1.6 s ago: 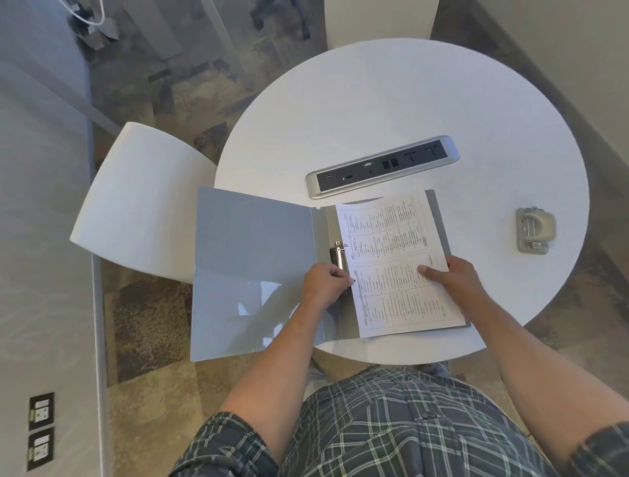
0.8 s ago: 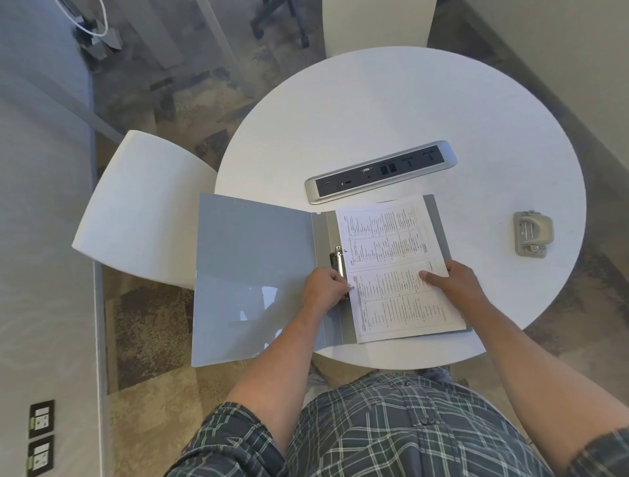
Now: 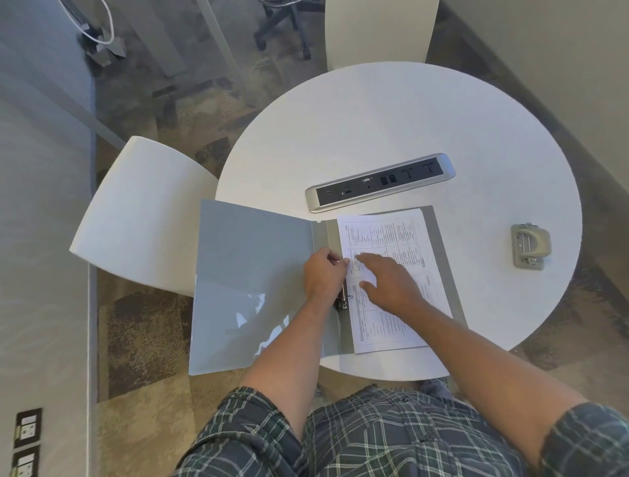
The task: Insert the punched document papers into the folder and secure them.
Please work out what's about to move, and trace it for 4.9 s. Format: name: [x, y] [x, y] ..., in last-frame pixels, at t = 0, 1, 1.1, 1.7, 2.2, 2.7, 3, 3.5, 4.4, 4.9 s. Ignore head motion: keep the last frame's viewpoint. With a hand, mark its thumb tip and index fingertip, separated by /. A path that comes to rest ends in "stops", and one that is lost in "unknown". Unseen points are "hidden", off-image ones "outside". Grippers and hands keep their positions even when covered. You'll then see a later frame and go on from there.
left hand: [346, 259]/[341, 262] [336, 259]/[340, 262] [337, 258]/[342, 259] [341, 257]/[340, 259] [340, 257]/[337, 254] [339, 257]/[339, 255] [342, 259]/[342, 256] [343, 263]/[343, 261] [342, 261]/[337, 262] [331, 291]/[335, 289]
right hand: [360, 282]/[358, 254] [353, 285]/[350, 255] [351, 281]/[349, 252] [352, 283]/[359, 249] [353, 290]/[355, 254] [351, 287]/[348, 254] [355, 283]/[350, 258] [357, 286]/[350, 261] [351, 287]/[349, 263] [350, 291]/[351, 288]

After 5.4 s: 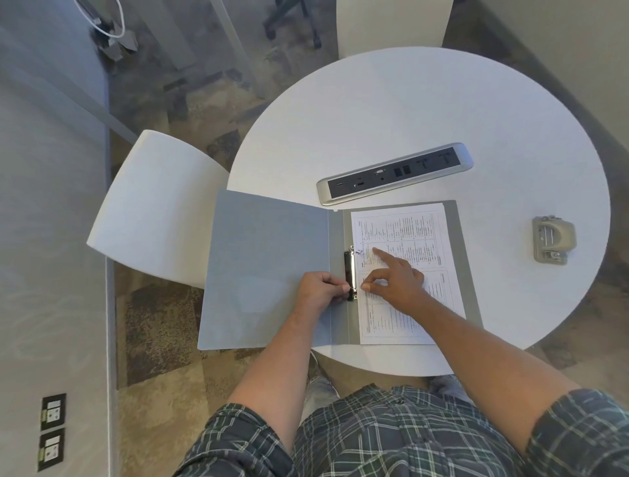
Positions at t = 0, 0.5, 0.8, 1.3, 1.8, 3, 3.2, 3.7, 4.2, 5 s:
punched printed papers: [405, 273] [402, 275] [410, 287] [418, 293] [417, 293] [346, 297] [345, 295] [365, 288] [428, 305] [429, 284]
left hand: [347, 294]/[346, 291] [350, 294]/[347, 290] [355, 294]/[353, 293] [358, 291]/[355, 293] [352, 276]/[346, 288] [309, 255]/[315, 256] [300, 256]/[307, 258] [319, 248]/[319, 244] [419, 241]/[396, 242] [356, 271]/[349, 275]
right hand: [361, 286]/[362, 285] [370, 276]/[373, 271] [423, 277]/[463, 267] [422, 278]/[437, 269] [434, 270]/[438, 266] [374, 286]/[362, 260] [371, 294]/[360, 272] [365, 295]/[359, 272] [406, 255]/[390, 251] [427, 267]/[437, 242]

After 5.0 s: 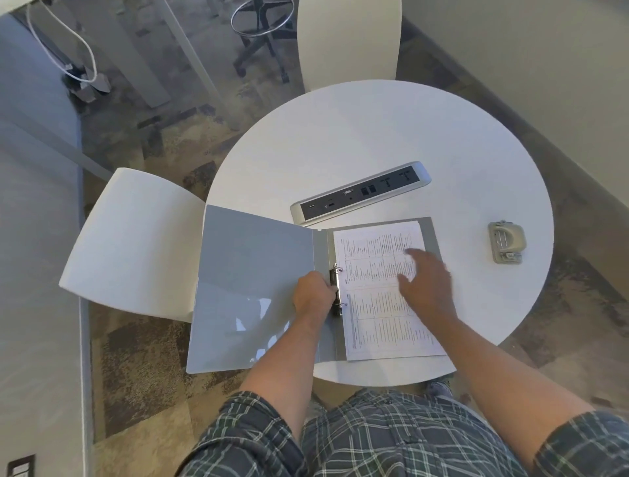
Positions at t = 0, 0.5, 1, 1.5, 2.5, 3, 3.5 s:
grey ring binder folder: [325, 295] [325, 295] [325, 295] [324, 296] [322, 286] [322, 287] [356, 273]
left hand: [332, 288]/[327, 292] [332, 292]/[329, 290] [343, 287]/[345, 293] [338, 299]/[333, 307] [333, 282]/[332, 288] [242, 243]/[191, 220] [353, 213]/[328, 197]
right hand: [398, 277]/[404, 253] [370, 303]/[361, 286] [354, 300]/[350, 277] [344, 315]/[346, 286] [348, 292]/[342, 266] [347, 295]/[341, 267] [361, 261]/[356, 261]

